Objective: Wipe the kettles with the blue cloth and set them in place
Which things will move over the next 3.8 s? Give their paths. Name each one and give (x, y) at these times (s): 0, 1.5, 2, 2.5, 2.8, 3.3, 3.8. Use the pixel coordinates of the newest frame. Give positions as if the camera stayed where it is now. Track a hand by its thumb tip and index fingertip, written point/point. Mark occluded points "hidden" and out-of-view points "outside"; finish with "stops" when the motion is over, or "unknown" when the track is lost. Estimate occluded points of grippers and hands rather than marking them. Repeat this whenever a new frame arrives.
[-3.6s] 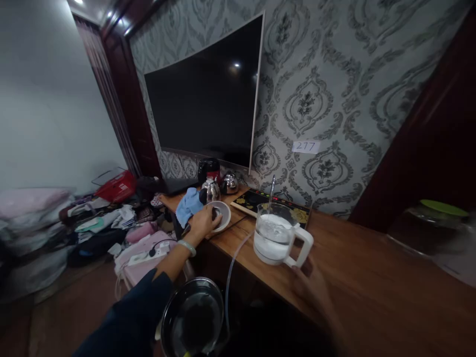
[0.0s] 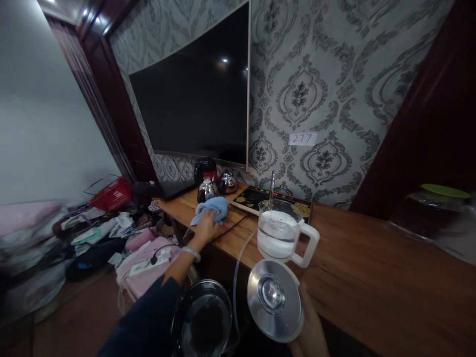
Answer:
round white and steel kettle lid: (274, 299) (224, 217) stops
left hand: (221, 218)/(222, 219) (219, 211)/(218, 211) (214, 212)/(211, 212) (215, 216)/(211, 210) (241, 230)/(238, 219) (246, 234)/(243, 227) (242, 229)/(239, 238)

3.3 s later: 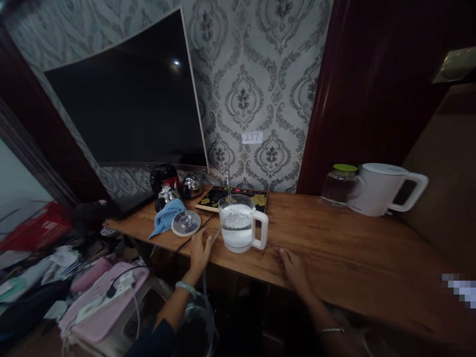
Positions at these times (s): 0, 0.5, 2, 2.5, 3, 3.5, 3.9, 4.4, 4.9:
left hand: (210, 236)/(208, 230) (207, 233)/(206, 242) stops
right hand: (280, 247)/(273, 253) (280, 248)/(274, 251) (256, 243)/(250, 230) (255, 241)/(252, 233) stops

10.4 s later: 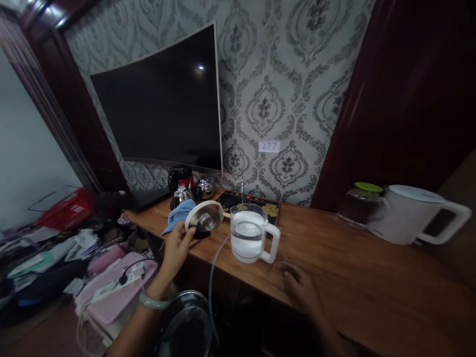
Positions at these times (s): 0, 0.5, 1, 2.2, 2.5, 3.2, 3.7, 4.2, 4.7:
round white and steel kettle lid: (205, 218) (229, 220) (246, 215) (250, 215) (251, 215) (250, 209) (253, 210) stops
left hand: (196, 228)/(193, 228) (213, 229)/(219, 227) (232, 222)/(238, 223) (250, 211)/(253, 210) (250, 216)/(250, 216) (252, 207)/(250, 206) (254, 208)/(248, 208) stops

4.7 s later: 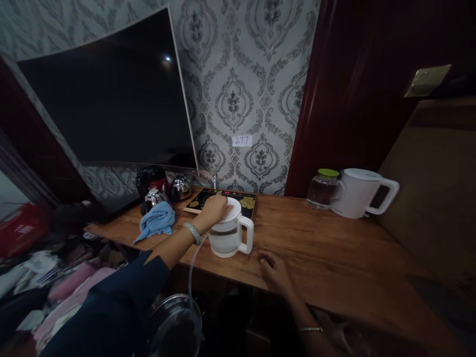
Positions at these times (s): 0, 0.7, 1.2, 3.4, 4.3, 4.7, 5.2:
left hand: (230, 206)/(223, 205) (230, 207)/(225, 208) (227, 208)/(226, 202) (225, 233)/(209, 211) (212, 224)/(212, 211) (213, 225)/(212, 212) (215, 228)/(211, 217)
right hand: (261, 258)/(257, 255) (261, 258)/(257, 255) (261, 259)/(257, 255) (262, 261)/(258, 257) (243, 238)/(244, 231) (243, 236)/(246, 238) (244, 234)/(247, 237)

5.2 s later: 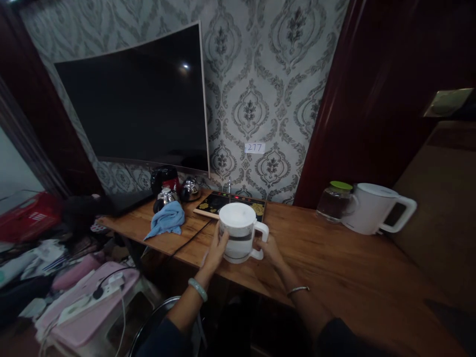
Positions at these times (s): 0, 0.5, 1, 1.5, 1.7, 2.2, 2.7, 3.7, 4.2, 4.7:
blue cloth: (167, 219) (167, 219) (167, 219) (172, 216) (176, 214) (244, 218) (246, 223) (234, 239) (219, 238) (216, 216)
left hand: (226, 231)/(221, 220) (229, 250)/(224, 235) (180, 216)/(162, 207) unknown
right hand: (255, 239)/(257, 243) (256, 238)/(255, 235) (257, 239)/(258, 239) (257, 235)/(257, 240) (256, 235)/(255, 233) stops

